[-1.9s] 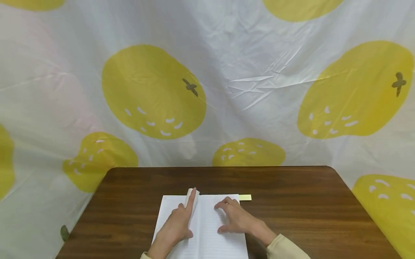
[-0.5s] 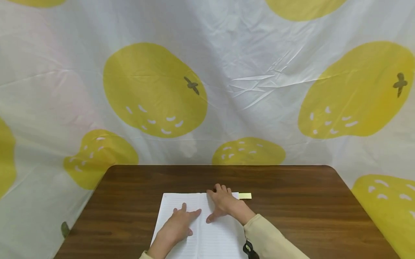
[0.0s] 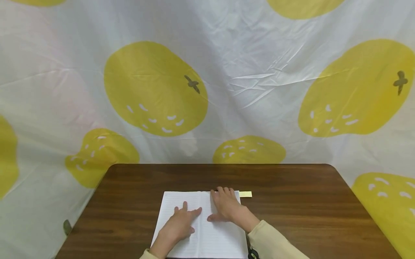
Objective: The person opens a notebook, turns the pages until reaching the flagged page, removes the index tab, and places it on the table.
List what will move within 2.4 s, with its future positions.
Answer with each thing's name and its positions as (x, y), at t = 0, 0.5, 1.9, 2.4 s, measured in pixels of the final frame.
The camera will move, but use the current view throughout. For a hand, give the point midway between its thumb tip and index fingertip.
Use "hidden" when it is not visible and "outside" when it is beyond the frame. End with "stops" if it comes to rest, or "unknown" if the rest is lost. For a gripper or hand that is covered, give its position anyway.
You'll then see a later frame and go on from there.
left hand: (201, 215) (201, 214) (198, 218) (202, 203)
right hand: (212, 201) (220, 200) (240, 212) (231, 212)

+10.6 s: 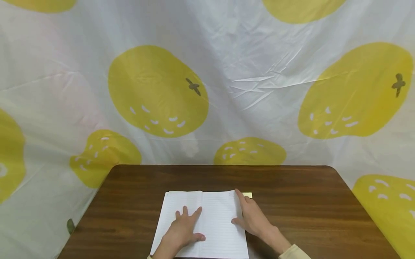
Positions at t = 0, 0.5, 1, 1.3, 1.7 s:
left hand: (206, 217) (205, 217) (202, 211) (201, 205) (202, 199)
right hand: (235, 200) (238, 207) (239, 213) (236, 210) (226, 208)

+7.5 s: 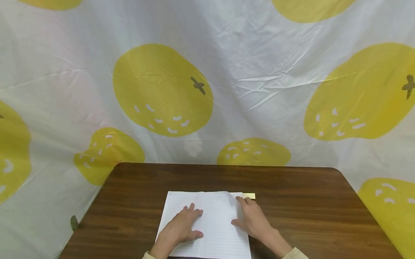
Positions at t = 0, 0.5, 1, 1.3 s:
left hand: (205, 217) (205, 215) (207, 209) (211, 200)
right hand: (235, 205) (238, 213) (233, 208) (222, 205)

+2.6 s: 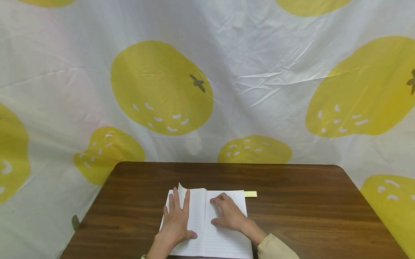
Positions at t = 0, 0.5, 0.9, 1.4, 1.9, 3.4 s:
left hand: (196, 209) (202, 215) (205, 219) (204, 218) (204, 219) (209, 202)
right hand: (213, 207) (213, 198) (213, 197) (229, 195) (241, 195) (212, 205)

